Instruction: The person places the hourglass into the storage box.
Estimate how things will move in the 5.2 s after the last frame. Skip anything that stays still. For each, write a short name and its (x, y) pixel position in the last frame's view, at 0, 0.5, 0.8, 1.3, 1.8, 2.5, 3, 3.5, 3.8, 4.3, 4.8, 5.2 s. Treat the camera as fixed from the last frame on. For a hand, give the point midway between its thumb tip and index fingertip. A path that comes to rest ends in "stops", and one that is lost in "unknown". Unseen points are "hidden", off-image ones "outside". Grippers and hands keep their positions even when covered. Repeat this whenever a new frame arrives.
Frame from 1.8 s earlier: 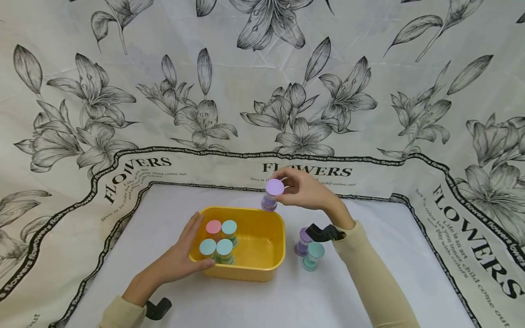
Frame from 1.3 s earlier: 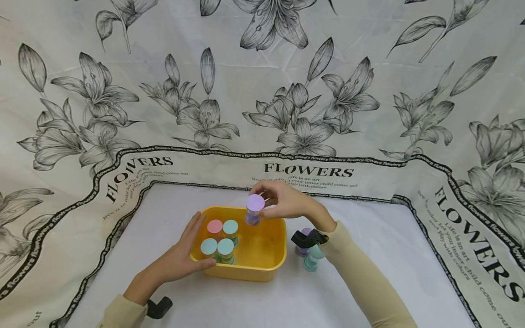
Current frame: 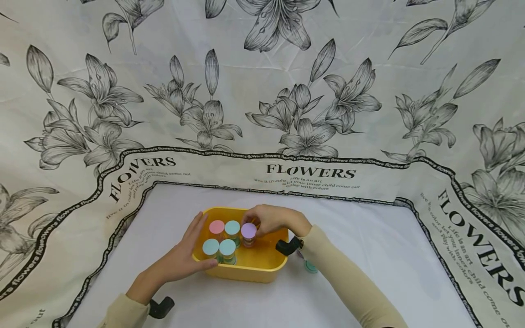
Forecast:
teal hourglass: (312, 266) (312, 266) (312, 266) (312, 266) (312, 266) (312, 266) (317, 258) (317, 258) (313, 250) (300, 228) (275, 223) (256, 232)
right hand: (257, 233) (257, 230) (266, 219) (307, 218) (330, 238) (326, 250) (324, 253) (325, 252) (321, 244) (309, 224) (283, 220) (264, 229)

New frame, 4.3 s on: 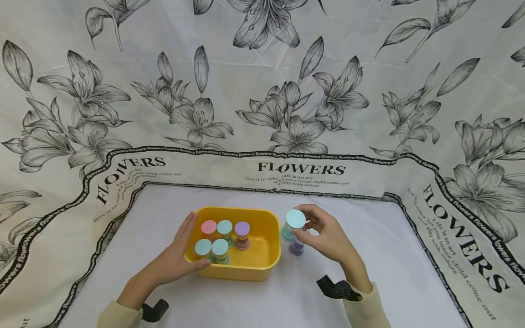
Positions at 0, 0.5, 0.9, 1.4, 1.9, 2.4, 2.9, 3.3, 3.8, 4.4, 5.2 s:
teal hourglass: (292, 225) (267, 221) (248, 230) (240, 243) (235, 250) stops
right hand: (301, 221) (275, 218) (256, 227) (247, 240) (243, 247) (248, 250) (247, 248) (248, 236) (269, 210) (305, 219) (308, 234)

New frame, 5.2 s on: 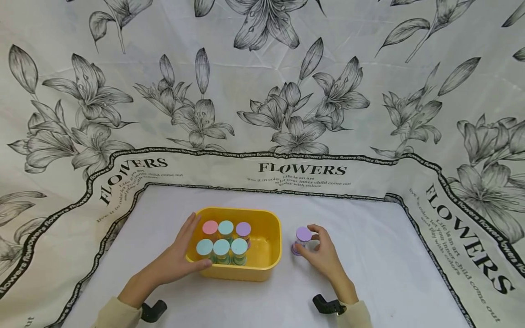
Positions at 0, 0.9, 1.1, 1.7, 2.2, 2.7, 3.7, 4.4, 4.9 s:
purple hourglass: (301, 241) (298, 224) (295, 213) (274, 195) (260, 208) (254, 228) (258, 239) (254, 247) (255, 250)
right hand: (310, 235) (307, 219) (304, 207) (281, 190) (268, 203) (260, 224) (266, 235) (262, 246) (265, 247)

